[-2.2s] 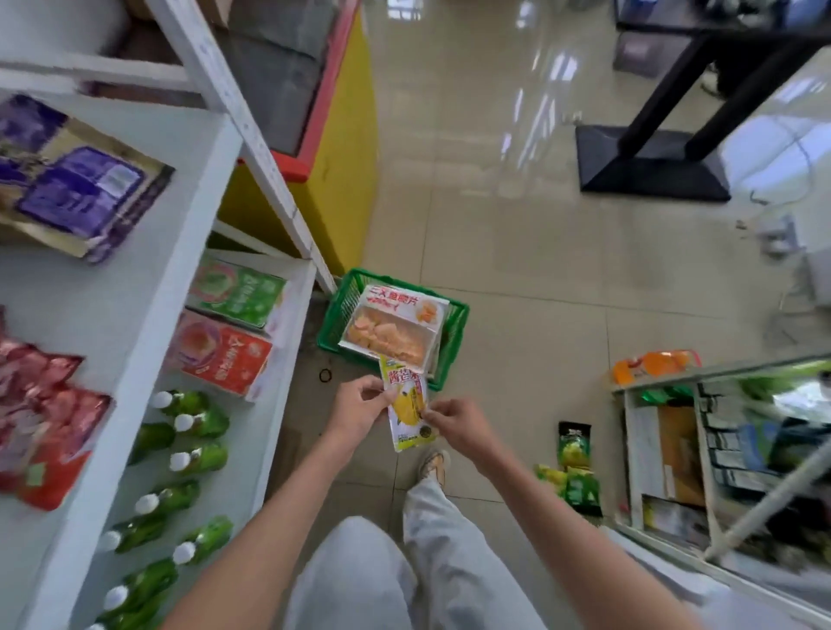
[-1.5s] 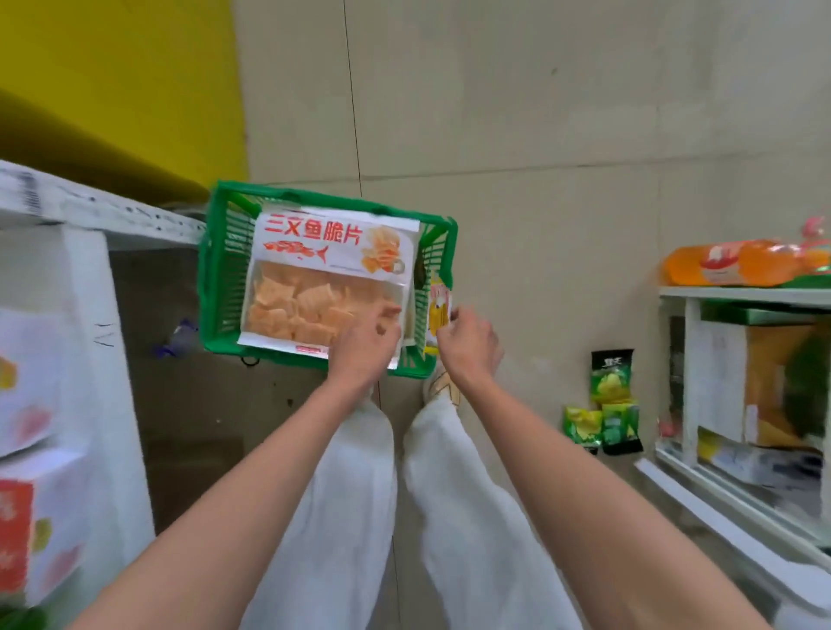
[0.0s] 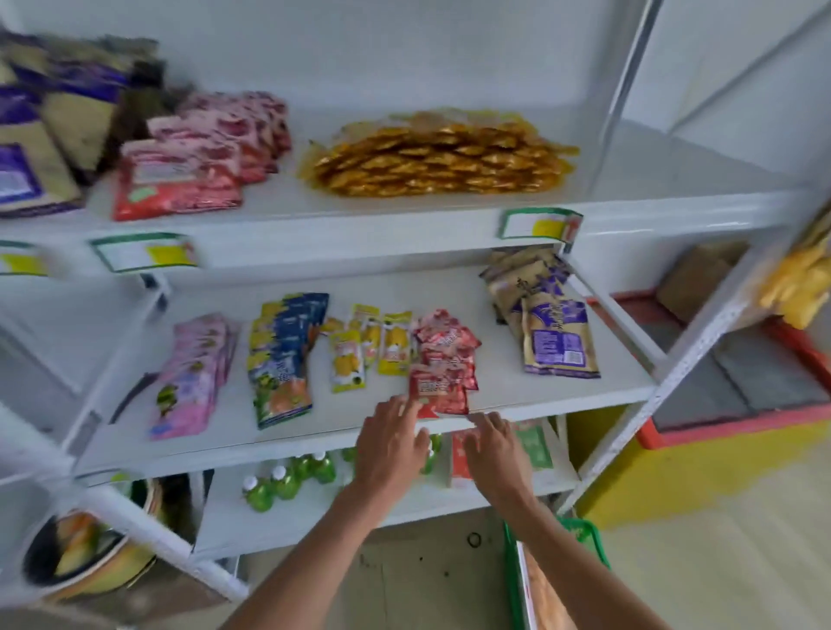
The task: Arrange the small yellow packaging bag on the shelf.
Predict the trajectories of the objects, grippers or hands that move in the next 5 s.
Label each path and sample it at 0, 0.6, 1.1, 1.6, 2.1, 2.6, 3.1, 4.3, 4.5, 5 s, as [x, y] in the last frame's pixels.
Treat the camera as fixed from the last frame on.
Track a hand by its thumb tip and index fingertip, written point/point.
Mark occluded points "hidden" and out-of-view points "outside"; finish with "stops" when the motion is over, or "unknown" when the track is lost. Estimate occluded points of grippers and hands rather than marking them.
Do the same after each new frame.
small yellow mango packet: [347, 360] [347, 360] [336, 378] [317, 414] [361, 425] [349, 440] [332, 448] [345, 397] [351, 383] [355, 376]
left hand: [425, 427]/[419, 404] [344, 393]/[334, 370] [313, 378]/[312, 375] [295, 425]/[301, 432] [351, 433]/[325, 466] [339, 446]/[342, 458] [313, 445]/[333, 444] [340, 386]/[341, 399] [349, 373]/[344, 374] [350, 366]/[337, 370]
right hand: [470, 434]/[465, 413] [356, 357]/[373, 349] [341, 387]/[338, 395] [326, 430]/[321, 445] [379, 442]/[373, 459] [353, 472]/[385, 497] [363, 482]/[372, 457] [377, 394]/[383, 392] [392, 354]/[395, 373] [384, 344]/[399, 349]

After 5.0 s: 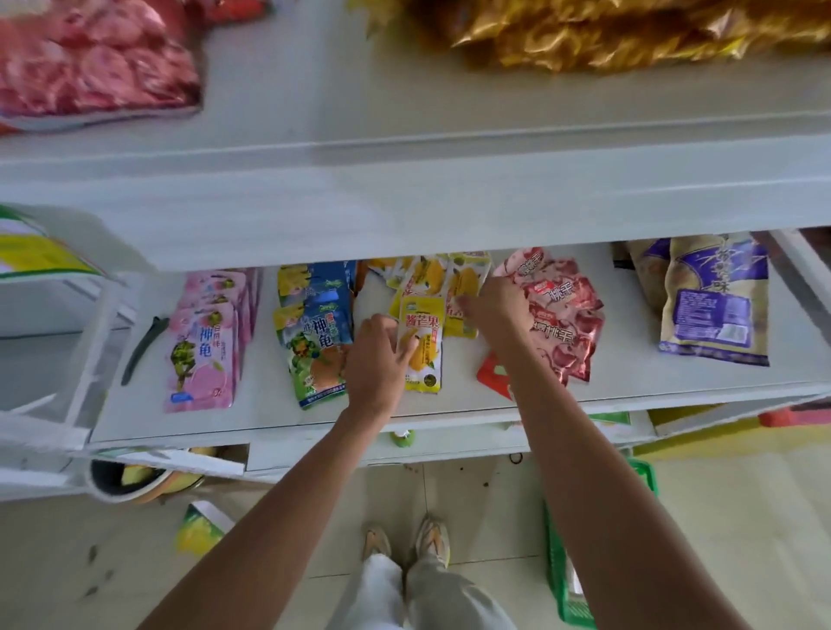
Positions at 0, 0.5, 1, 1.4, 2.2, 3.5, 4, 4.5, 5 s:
small yellow mango packet: [421, 343] [424, 320] hidden hidden [422, 290] stops
small yellow mango packet: [465, 291] [513, 282] [435, 513] outside outside outside outside [424, 409] [417, 370]
left hand: [415, 331]/[396, 333] [409, 308]/[398, 308] [425, 462]/[420, 489] outside outside outside [403, 617]/[408, 604] [425, 389]/[419, 405] [413, 369]/[398, 343]
right hand: [458, 297]/[479, 305] [519, 289]/[531, 300] [459, 507]/[469, 523] outside outside outside outside [445, 401]/[457, 396] [446, 334]/[465, 351]

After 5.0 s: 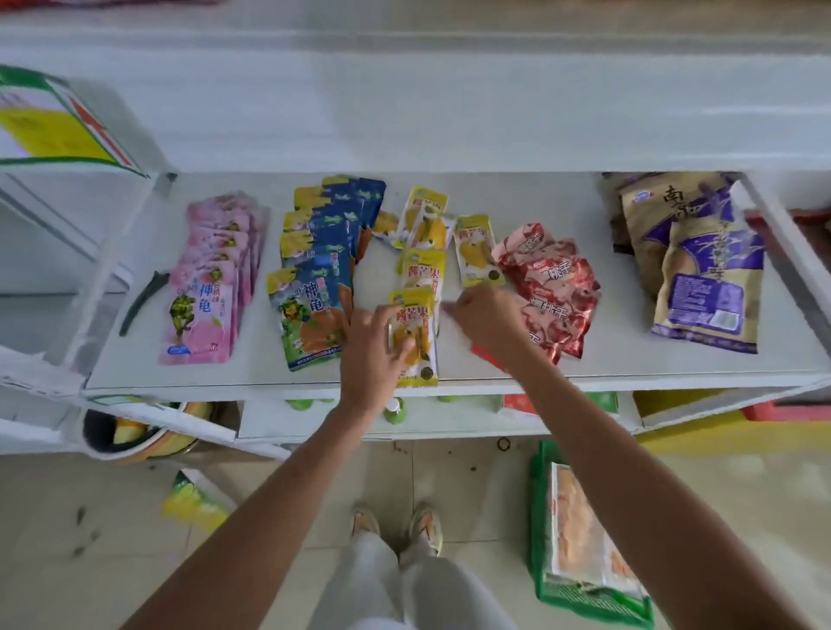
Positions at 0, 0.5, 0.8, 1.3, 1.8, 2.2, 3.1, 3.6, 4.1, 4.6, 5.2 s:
small yellow mango packet: [414, 336] [419, 321] [422, 304] hidden hidden hidden hidden [419, 264] stops
small yellow mango packet: [475, 249] [469, 235] [491, 208] [438, 370] [428, 570] [449, 579] [397, 560] [388, 468] [422, 328] [431, 321] [427, 316]
small yellow mango packet: [430, 231] [430, 231] [430, 231] [430, 231] [430, 231] [430, 231] [430, 231] [430, 231] [430, 231] [430, 231] [488, 181]
left hand: [410, 336]/[397, 311] [429, 333]/[420, 300] [429, 314]/[420, 286] [421, 364]/[419, 359] [404, 610]/[394, 624] outside/[419, 617] [355, 595]/[396, 588] [391, 499]/[403, 492] [421, 335]/[404, 318] [420, 334]/[413, 306] [420, 329]/[414, 308]
right hand: [445, 304]/[462, 322] [469, 237]/[491, 203] [490, 204]/[486, 202] [444, 366]/[442, 375] [448, 596]/outside outside [446, 615]/[438, 626] [393, 548]/[396, 531] [442, 342]/[451, 352] [433, 196]/[456, 208] [501, 138]/[521, 138]

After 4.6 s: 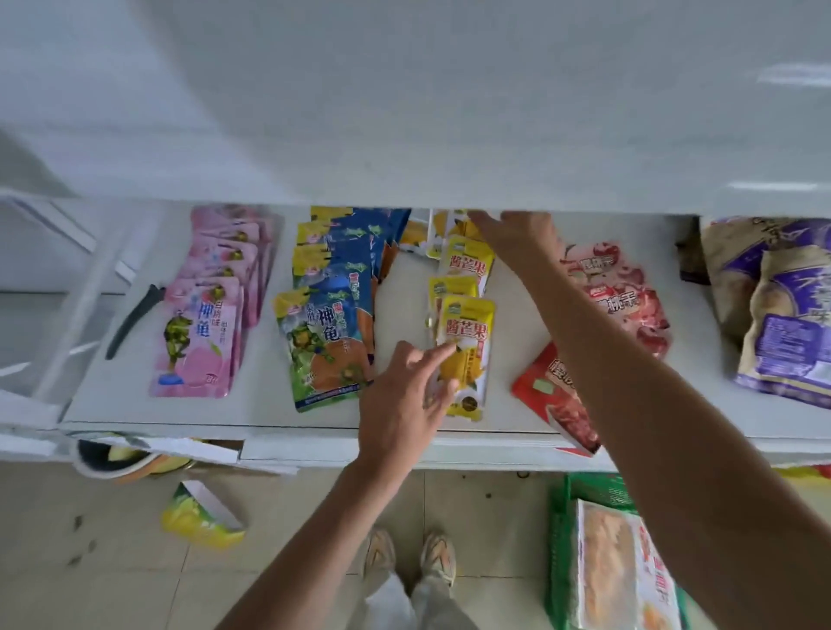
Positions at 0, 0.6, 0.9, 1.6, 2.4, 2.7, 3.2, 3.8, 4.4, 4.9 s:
small yellow mango packet: [465, 357] [460, 349] [463, 323] stops
small yellow mango packet: [462, 226] [538, 193] [508, 301] outside outside outside outside [512, 517] [450, 375] [450, 371]
left hand: [452, 373]/[444, 339] [452, 367]/[446, 340] [449, 348]/[447, 336] outside unknown
right hand: [472, 207]/[496, 222] [561, 141]/[586, 141] [509, 269]/[548, 236] outside unknown

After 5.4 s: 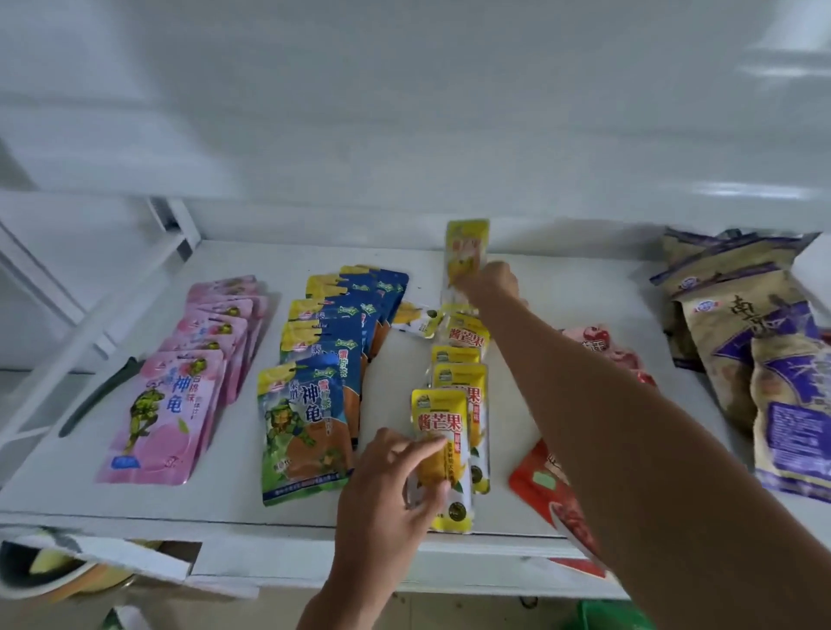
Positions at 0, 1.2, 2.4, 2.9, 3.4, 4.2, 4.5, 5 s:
small yellow mango packet: [441, 459] hidden [425, 386] [425, 386] [425, 386] [425, 386] hidden hidden
small yellow mango packet: [465, 260] hidden outside outside [466, 552] [454, 428] [459, 408] [446, 400]
small yellow mango packet: [415, 318] [415, 318] [415, 318] [415, 318] [415, 318] [415, 318] [411, 305] [506, 326]

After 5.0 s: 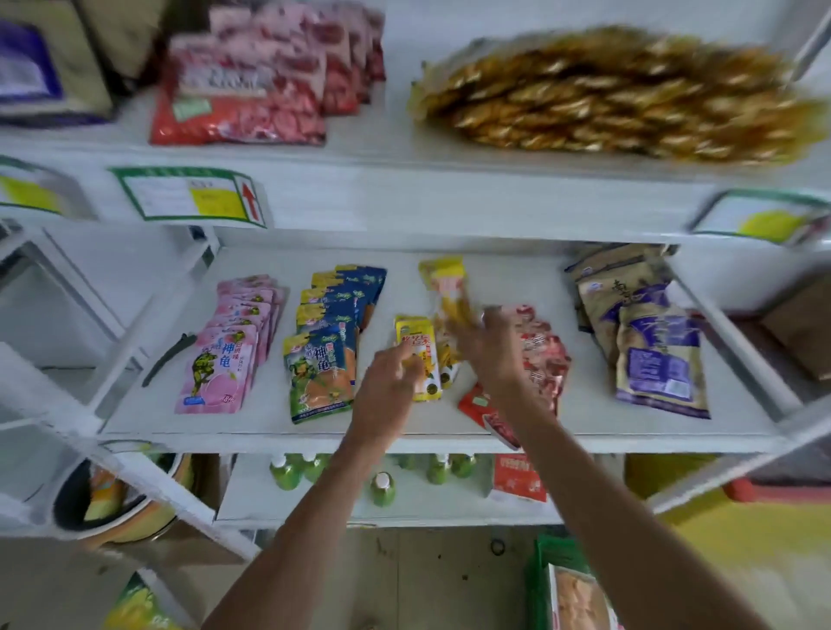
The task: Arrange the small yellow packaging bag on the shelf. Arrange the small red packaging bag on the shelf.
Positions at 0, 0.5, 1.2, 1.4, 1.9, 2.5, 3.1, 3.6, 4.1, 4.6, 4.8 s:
small yellow mango packet: [418, 357] hidden hidden hidden [415, 338] stops
small yellow mango packet: [449, 294] [536, 603] outside outside outside [407, 537] [411, 382] [407, 376] stops
small red dried cherry packet: [487, 410] [487, 410] [487, 410] [487, 410] [487, 410] [487, 410] [487, 410] [487, 410] [535, 407] [565, 432] [593, 442]
left hand: [419, 353]/[413, 340] [608, 581]/[574, 529] outside outside outside [371, 560]/[381, 564] [419, 407]/[405, 376] [414, 403]/[419, 375] [462, 401]/[460, 378] [564, 414]/[568, 412] [599, 418]/[599, 426]
right hand: [448, 316]/[459, 321] outside outside outside outside [438, 600]/outside [433, 391]/[439, 396] [488, 398]/[535, 380] [542, 408]/[553, 400] [610, 427]/[600, 465] [639, 446]/[646, 487]

